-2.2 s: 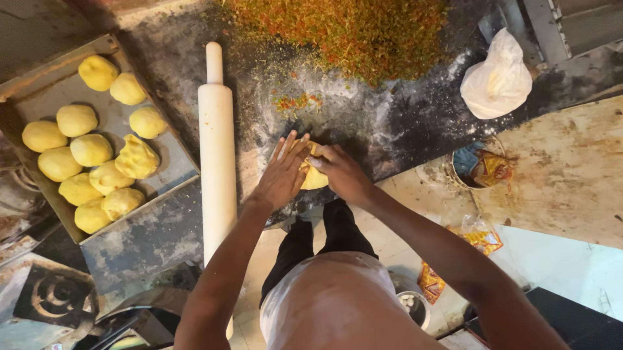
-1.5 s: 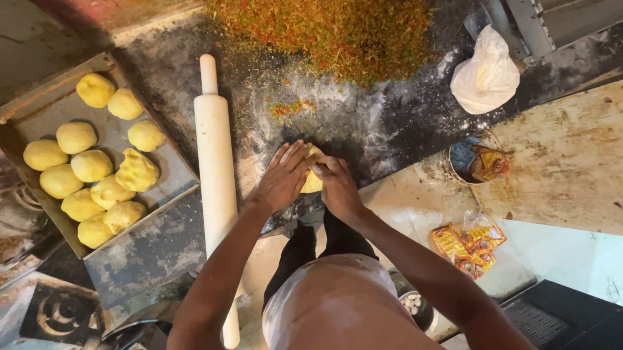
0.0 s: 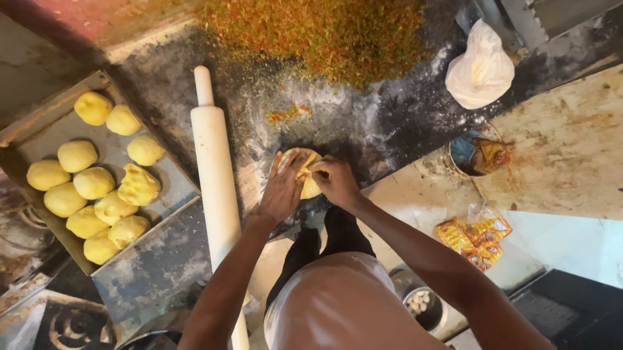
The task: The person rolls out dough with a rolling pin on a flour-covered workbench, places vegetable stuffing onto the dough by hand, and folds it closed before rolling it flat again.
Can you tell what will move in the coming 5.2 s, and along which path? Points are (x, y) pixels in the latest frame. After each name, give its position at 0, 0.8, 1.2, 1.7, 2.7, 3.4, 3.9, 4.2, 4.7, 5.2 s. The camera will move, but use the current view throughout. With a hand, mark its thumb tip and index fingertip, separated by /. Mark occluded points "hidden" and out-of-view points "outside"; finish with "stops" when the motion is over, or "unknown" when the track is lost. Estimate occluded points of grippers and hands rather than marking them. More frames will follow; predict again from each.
stuffed yellow dough round: (303, 173) (301, 173) (301, 182) (309, 179) (242, 201) (238, 207) (264, 152) (242, 189) (230, 243) (299, 165)
left hand: (304, 177)/(307, 155) (287, 185)/(261, 157) (288, 179)/(261, 148) (292, 182)/(280, 148) (219, 211)/(229, 191) (233, 189)/(237, 171) (237, 169)/(245, 147) (214, 207)/(222, 181) (204, 250)/(212, 227) (246, 179)/(259, 156)
right hand: (316, 173)/(312, 168) (297, 174)/(298, 169) (304, 180)/(311, 156) (312, 175)/(310, 164) (327, 170)/(302, 136) (332, 84)/(331, 53) (483, 77)/(484, 72) (486, 73)/(491, 73) (348, 132)/(345, 123) (307, 157)/(301, 132)

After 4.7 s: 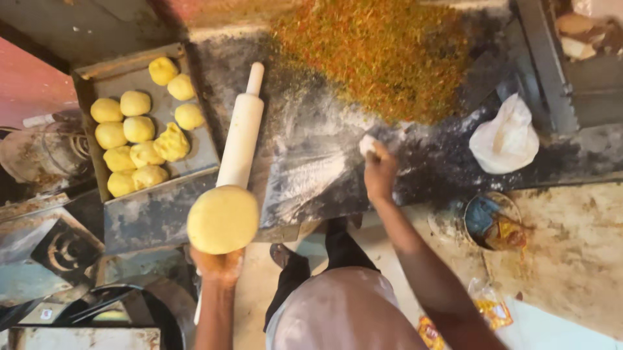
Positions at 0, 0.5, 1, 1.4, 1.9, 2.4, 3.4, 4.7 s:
stuffed yellow dough round: (223, 220) (305, 167) (305, 154) (305, 154) (301, 159) (306, 159) (309, 165) (297, 163)
left hand: (198, 221)/(212, 202) (256, 170)/(275, 153) (267, 184)/(280, 172) (255, 166)/(274, 156) (255, 183)/(267, 167) (265, 204)/(276, 185) (261, 199)/(274, 182) (250, 197)/(264, 172)
right hand: (363, 155)/(362, 146) (317, 165)/(318, 141) (306, 125)/(296, 112) (322, 134)/(332, 99) (312, 146)/(308, 117) (274, 148)/(278, 114) (280, 157)/(283, 127) (269, 150)/(272, 110)

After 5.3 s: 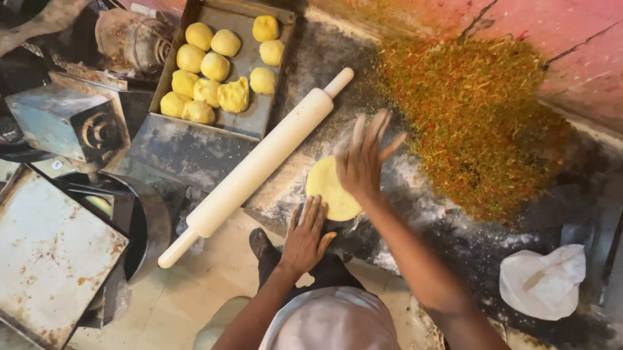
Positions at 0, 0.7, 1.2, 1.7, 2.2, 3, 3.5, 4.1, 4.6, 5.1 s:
stuffed yellow dough round: (336, 189) (337, 191) (334, 197) (337, 188) (335, 194) (334, 197) (328, 186) (326, 190) (329, 193) (205, 289)
left hand: (333, 233)/(323, 203) (304, 189)/(305, 177) (282, 181)/(307, 178) (273, 190)/(302, 185) (270, 203)/(298, 197) (257, 221)/(283, 211) (253, 234)/(282, 234) (263, 238)/(288, 248) (278, 230)/(269, 221) (165, 315)/(175, 293)
right hand: (338, 145)/(362, 115) (354, 162)/(356, 153) (310, 159)/(327, 123) (307, 173)/(320, 141) (314, 143)/(335, 115) (302, 147)/(316, 120) (299, 172)/(311, 143) (326, 170)/(335, 141) (329, 184)/(329, 173) (174, 296)/(171, 282)

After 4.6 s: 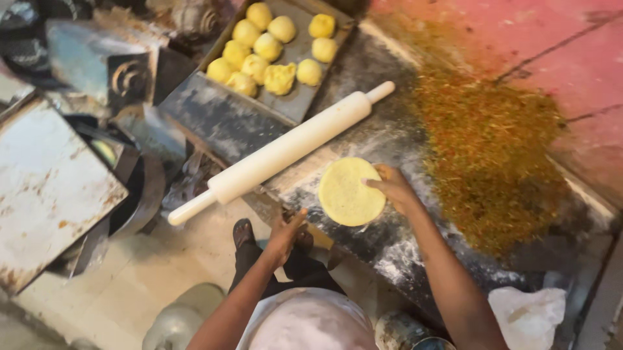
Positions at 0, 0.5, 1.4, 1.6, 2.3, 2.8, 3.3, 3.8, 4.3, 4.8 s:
stuffed yellow dough round: (351, 192) (216, 254) (78, 183) stops
plain yellow dough piece: (310, 71) (310, 71) (310, 71) (310, 71) (331, 82) (382, 148) (380, 174) (458, 154) (458, 154) (325, 154)
large white rolling pin: (289, 148) (289, 148) (289, 148) (289, 148) (281, 139) (285, 138) (287, 151) (300, 172) (286, 197) (238, 191)
left hand: (303, 212)/(290, 203) (179, 268)/(190, 250) (43, 219)/(37, 219) (38, 213)/(35, 207) (216, 170)/(216, 157) (306, 148)/(290, 108) (309, 164)/(295, 135) (332, 161)/(334, 118) (285, 207)/(303, 175) (229, 203)/(241, 165)
right hand: (361, 181)/(361, 171) (198, 250)/(195, 236) (71, 151)/(73, 136) (164, 107)/(169, 100) (337, 101)/(345, 82) (371, 160)/(370, 147) (320, 200)/(343, 179) (417, 161)/(417, 179) (389, 223)/(394, 216) (323, 139)/(327, 135)

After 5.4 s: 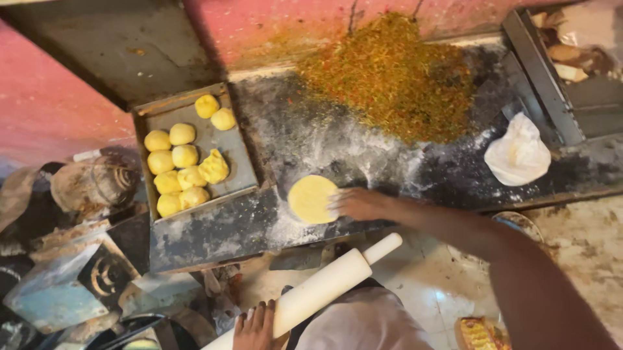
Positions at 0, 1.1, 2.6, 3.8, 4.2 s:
plain yellow dough piece: (314, 198) (362, 166) (325, 203) (350, 171) (350, 171)
large white rolling pin: (284, 311) (316, 179) (307, 290) (325, 188) (325, 221)
left hand: (284, 334)/(270, 299) (314, 154)/(279, 132) (301, 316)/(293, 278) (326, 205)/(307, 179) (318, 237)/(316, 201)
right hand: (342, 213)/(332, 214) (381, 117)/(386, 124) (334, 193)/(324, 192) (403, 144)/(405, 149) (375, 152)/(376, 152)

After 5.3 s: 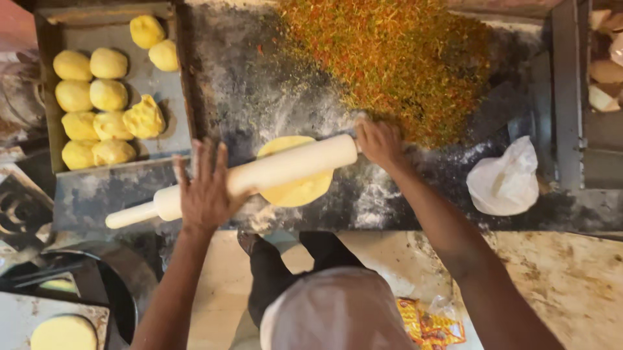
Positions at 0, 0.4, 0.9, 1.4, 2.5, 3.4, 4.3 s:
plain yellow dough piece: (294, 172) (294, 172) (294, 172) (294, 172) (296, 164) (292, 153) (292, 153)
large white rolling pin: (256, 177) (257, 186) (271, 218) (238, 151) (200, 189) (219, 146) (219, 146)
shredded vegetable stuffing: (391, 63) (391, 63) (391, 63) (391, 63) (391, 63) (391, 63) (404, 45)
left hand: (252, 189)/(219, 147) (259, 205)/(219, 170) (249, 243)/(238, 210) (232, 188)/(203, 151) (239, 189)/(223, 168) (306, 62)/(288, 41) (397, 66)/(385, 55)
right hand: (359, 125)/(358, 124) (365, 140)/(364, 138) (376, 181)/(378, 175) (319, 59)/(324, 68) (300, 199)/(300, 195) (412, 48)/(411, 39) (382, 109)/(415, 62)

